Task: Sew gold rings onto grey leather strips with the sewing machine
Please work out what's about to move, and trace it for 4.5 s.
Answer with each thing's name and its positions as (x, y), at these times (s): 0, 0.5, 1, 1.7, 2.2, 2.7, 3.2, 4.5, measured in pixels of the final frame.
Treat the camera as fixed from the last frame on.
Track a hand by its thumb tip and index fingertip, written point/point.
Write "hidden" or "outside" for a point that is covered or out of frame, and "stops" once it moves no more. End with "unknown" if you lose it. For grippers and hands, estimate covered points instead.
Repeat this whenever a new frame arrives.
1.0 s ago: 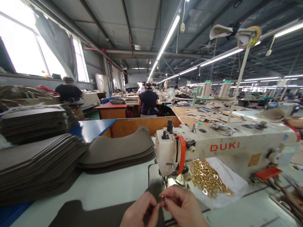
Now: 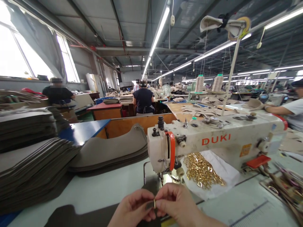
small grey leather strip: (151, 204) (154, 215) (153, 205) (154, 204) (160, 199) (158, 204) (159, 202) (162, 206)
small gold ring: (155, 204) (153, 215) (155, 204) (154, 202) (156, 202) hidden hidden hidden
left hand: (155, 202)/(154, 204) (148, 221)/(148, 217) (152, 213)/(146, 211) (152, 209)/(145, 206) (144, 208)/(150, 194) (154, 209)/(159, 210) (155, 205)/(159, 213) (156, 205)/(160, 213)
right hand: (153, 205)/(157, 203) outside/(155, 213) (160, 208)/(161, 209) (158, 206)/(158, 206) (165, 205)/(162, 207) unknown

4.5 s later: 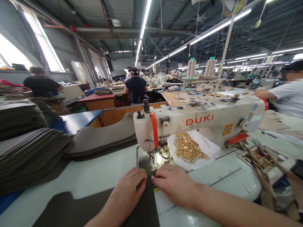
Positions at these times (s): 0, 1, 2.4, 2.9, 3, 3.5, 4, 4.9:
large dark grey leather panel: (97, 206) (97, 206) (97, 206) (101, 202) (100, 204) (98, 209) (109, 192) (112, 183)
small grey leather strip: (151, 179) (149, 179) (150, 179) (149, 176) (149, 176) (149, 176) (153, 166) (153, 159)
left hand: (144, 178)/(148, 184) (144, 179)/(147, 184) (147, 175)/(149, 180) (145, 177)/(149, 181) (145, 177)/(149, 181) (142, 180)/(151, 181) (148, 168)/(155, 169) (153, 159)/(155, 162)
right hand: (157, 187)/(155, 187) (150, 211)/(154, 204) (150, 211)/(154, 205) (152, 199)/(148, 188) (152, 199)/(148, 188) (151, 196)/(149, 189) (157, 180)/(156, 177) (158, 172)/(157, 172)

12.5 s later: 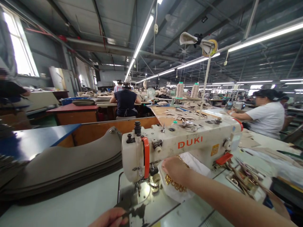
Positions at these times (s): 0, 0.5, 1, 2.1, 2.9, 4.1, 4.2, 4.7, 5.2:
small grey leather strip: hidden hidden (133, 218) (128, 223) outside (126, 224) (126, 224) (132, 223) (130, 220)
small gold ring: hidden (166, 170) (140, 218) (133, 221) outside (129, 215) (126, 222) outside hidden
right hand: (163, 169)/(165, 171) (167, 172)/(164, 174) (138, 223)/(139, 217) (136, 226)/(133, 226) outside outside/(130, 221) outside/(129, 224) (139, 226)/outside (135, 220)/(133, 225)

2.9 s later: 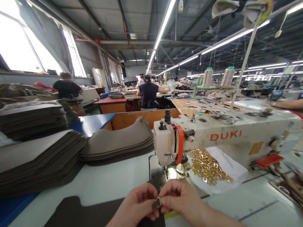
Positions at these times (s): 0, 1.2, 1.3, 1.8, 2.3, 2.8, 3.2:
small grey leather strip: (156, 204) (159, 196) (159, 196) (163, 197) (161, 193) (163, 191) (164, 189)
small gold ring: (160, 201) (161, 189) (158, 194) (159, 198) hidden hidden hidden
left hand: (162, 202)/(157, 202) (158, 199)/(153, 198) (157, 199)/(153, 200) (150, 200)/(156, 190) (158, 200)/(162, 200) (161, 195)/(165, 202) (160, 194)/(164, 201)
right hand: (158, 201)/(161, 199) (162, 200)/(162, 195) (161, 200)/(161, 196) (169, 200)/(167, 202) (165, 195)/(164, 198) (163, 191)/(164, 198) (169, 193)/(165, 195)

